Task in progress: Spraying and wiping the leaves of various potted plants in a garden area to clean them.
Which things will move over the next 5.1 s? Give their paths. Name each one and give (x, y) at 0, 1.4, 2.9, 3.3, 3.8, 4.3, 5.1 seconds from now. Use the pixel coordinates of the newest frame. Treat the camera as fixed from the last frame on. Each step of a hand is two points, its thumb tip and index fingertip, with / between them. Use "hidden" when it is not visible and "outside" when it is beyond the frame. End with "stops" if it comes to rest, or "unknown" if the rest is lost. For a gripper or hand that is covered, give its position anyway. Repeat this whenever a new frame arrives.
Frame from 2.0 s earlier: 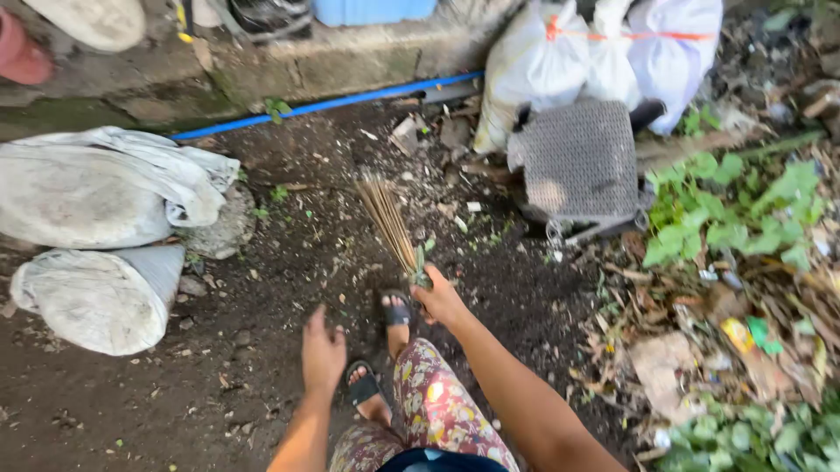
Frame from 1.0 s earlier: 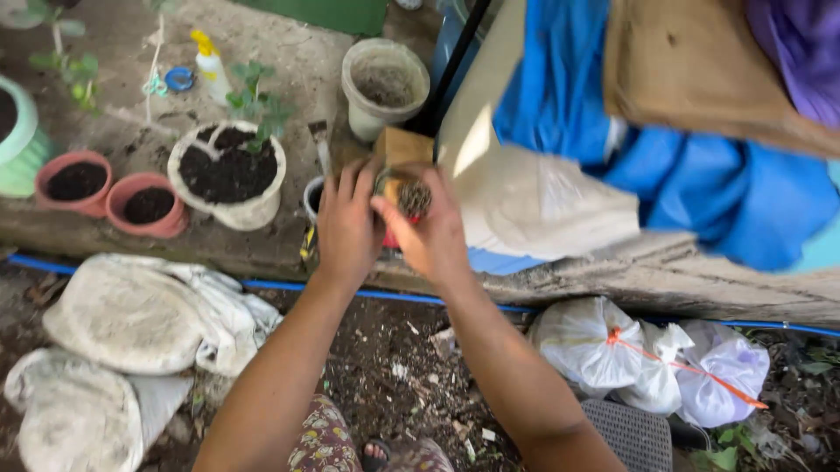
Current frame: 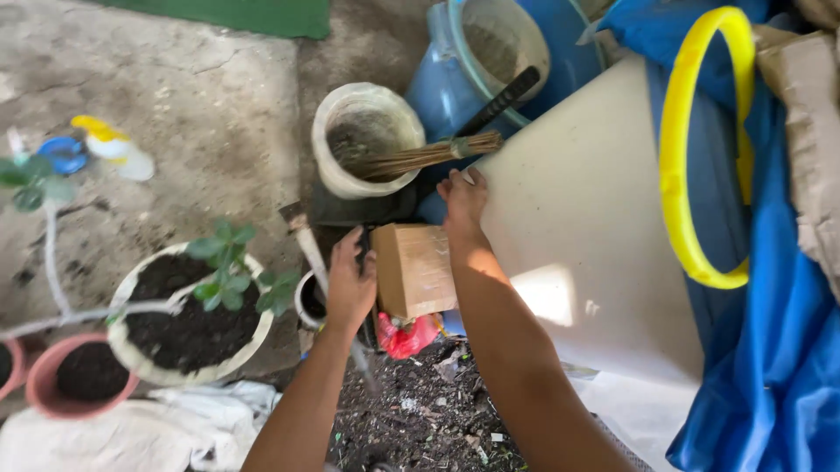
spray bottle with yellow nozzle: (119, 151) (119, 151) (119, 151) (119, 151) (119, 151) (99, 224) outside
left hand: (371, 253)/(358, 227) outside outside (24, 471)/outside outside outside outside
right hand: (453, 172)/(466, 166) outside outside/(200, 452) outside/(21, 448) (128, 206)/(187, 218) (89, 216)/(123, 204) outside/(62, 452)

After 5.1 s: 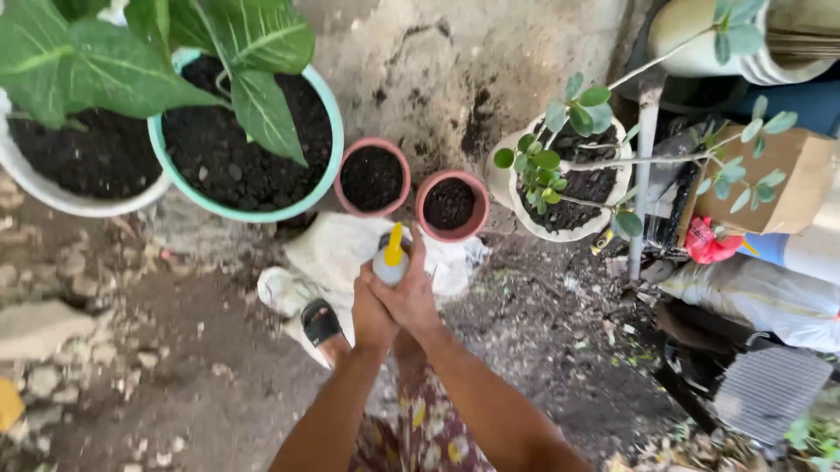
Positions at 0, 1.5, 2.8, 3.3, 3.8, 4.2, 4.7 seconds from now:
spray bottle with yellow nozzle: (391, 260) (400, 255) (418, 239) (438, 240) (439, 248) (421, 281) (413, 278)
left hand: (404, 280)/(387, 258) (414, 265)/(388, 238) (384, 363)/(367, 335) unknown
right hand: (367, 275)/(411, 230) (378, 227)/(400, 201) (394, 229)/(405, 213) (406, 229)/(421, 215) (409, 234)/(427, 217) (395, 253)/(413, 228) (398, 244)/(411, 227)

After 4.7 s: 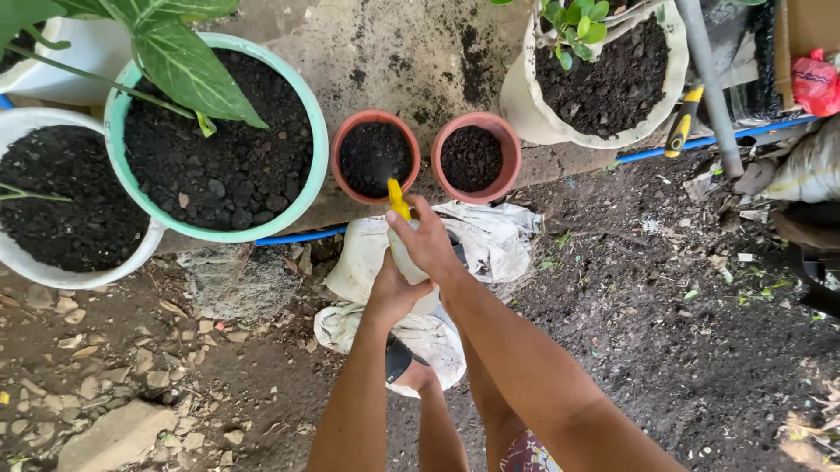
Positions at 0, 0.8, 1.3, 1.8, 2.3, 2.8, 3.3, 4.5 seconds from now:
spray bottle with yellow nozzle: (406, 241) (382, 257) (395, 263) (395, 260) (392, 262) (390, 260) (370, 251) (372, 252)
small terracotta pot of soil: (375, 157) (375, 157) (364, 160) (348, 156) (352, 160) (346, 153) stops
left hand: (434, 281)/(409, 241) (409, 294)/(388, 249) (338, 181)/(337, 181) (321, 192)/(319, 191) (331, 202)/(334, 205) (372, 261)/(364, 232) (396, 279)/(375, 250) (402, 277)/(378, 251)
right hand: (386, 216)/(399, 198) (360, 222)/(371, 207) (375, 218)/(385, 207) (376, 216)/(386, 203) (370, 212)/(377, 203) (368, 209)/(377, 202) (344, 219)/(360, 202) (348, 216)/(362, 206)

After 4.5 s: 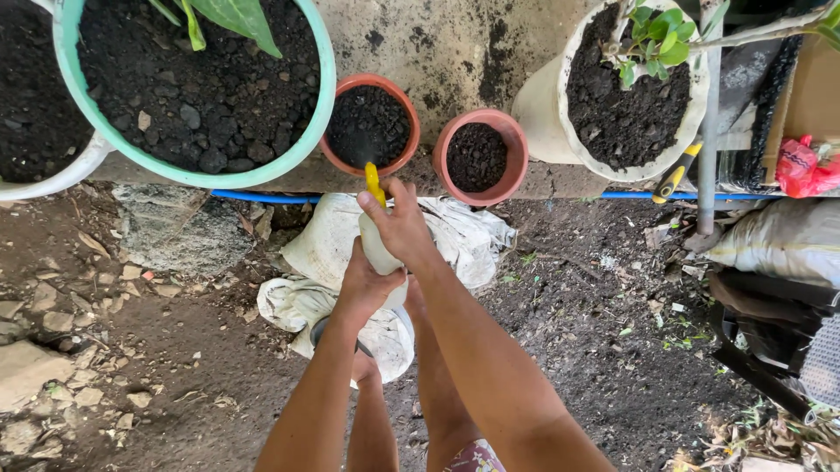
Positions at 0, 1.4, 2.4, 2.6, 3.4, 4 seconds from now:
spray bottle with yellow nozzle: (378, 239) (388, 234) (469, 256) (469, 257) (468, 265) (464, 265)
left hand: (405, 270)/(382, 237) (414, 269)/(392, 232) (484, 294)/(464, 244) (486, 296)/(467, 247) (432, 195)/(425, 172) (437, 164)/(424, 157)
right hand: (361, 197)/(374, 187) (380, 191)/(394, 181) (471, 212)/(475, 209) stops

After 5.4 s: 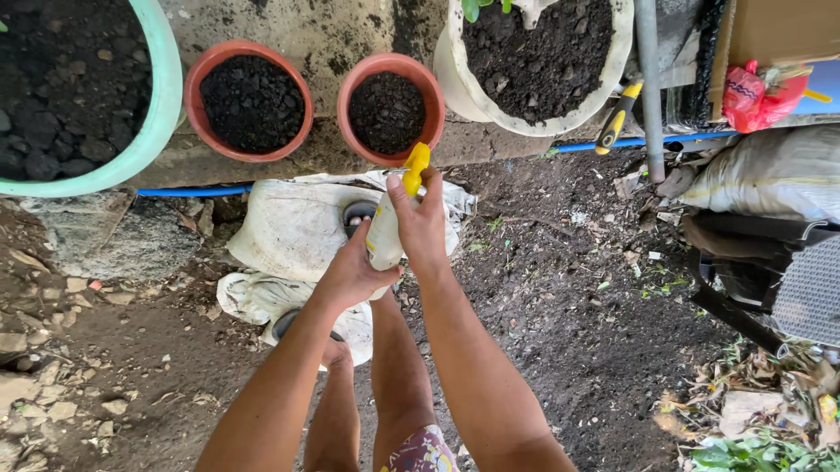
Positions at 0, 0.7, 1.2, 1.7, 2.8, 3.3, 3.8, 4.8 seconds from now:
left hand: (403, 272)/(388, 224) (402, 271)/(382, 231) (405, 262)/(383, 227) (405, 260)/(383, 227) (399, 276)/(383, 222) (406, 266)/(378, 233) (413, 281)/(396, 223) (375, 146)/(368, 154)
right hand: (394, 177)/(414, 167) (380, 170)/(391, 156) (381, 173)/(397, 146) (380, 173)/(410, 138) (397, 184)/(427, 161) (391, 174)/(419, 146) (401, 178)/(430, 141) (401, 174)/(436, 142)

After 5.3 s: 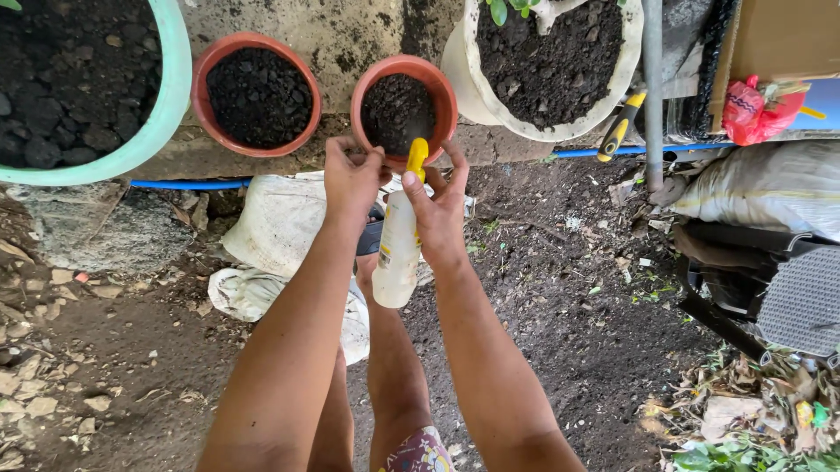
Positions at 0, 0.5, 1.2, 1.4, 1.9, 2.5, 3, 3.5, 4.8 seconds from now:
spray bottle with yellow nozzle: (399, 236) (396, 229) (396, 231) (398, 231) (400, 230) (405, 235) (403, 237) (375, 239) (271, 226)
left hand: (383, 147)/(366, 143) (355, 143)/(353, 141) (363, 141)/(359, 136) (361, 134)/(360, 135) (363, 168)/(362, 163) (368, 187)/(373, 185) (366, 142)/(359, 140) (307, 192)/(306, 186) (243, 201)/(277, 193)
right hand: (406, 175)/(445, 142) (404, 167)/(449, 132) (397, 170)/(447, 126) (396, 172)/(449, 128) (401, 172)/(459, 124) (399, 176)/(453, 126) (400, 180)/(451, 132) (361, 187)/(411, 129) (237, 170)/(287, 108)

